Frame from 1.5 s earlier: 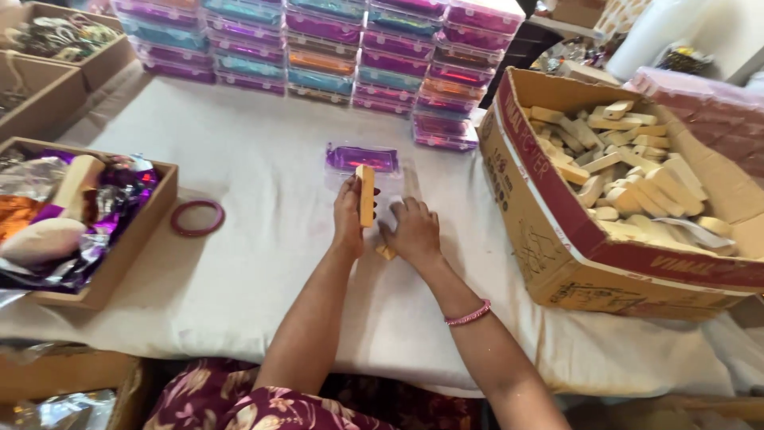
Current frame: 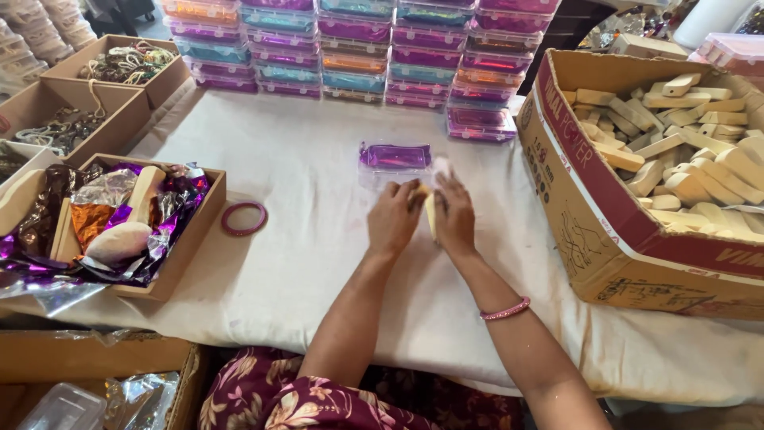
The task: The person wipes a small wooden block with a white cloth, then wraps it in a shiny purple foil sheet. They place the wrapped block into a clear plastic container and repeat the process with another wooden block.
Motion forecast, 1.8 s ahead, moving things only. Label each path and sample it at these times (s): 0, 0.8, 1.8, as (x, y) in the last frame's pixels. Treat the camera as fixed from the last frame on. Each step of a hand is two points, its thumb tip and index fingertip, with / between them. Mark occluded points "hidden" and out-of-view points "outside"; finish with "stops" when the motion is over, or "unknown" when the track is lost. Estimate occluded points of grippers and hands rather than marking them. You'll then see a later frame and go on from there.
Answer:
white cloth: (443, 171) (439, 190) (411, 198)
left hand: (425, 196)/(421, 184) (422, 190)/(412, 170) (416, 194)/(424, 177)
right hand: (436, 193)/(439, 175) (429, 195)/(434, 179) (416, 206)/(429, 171)

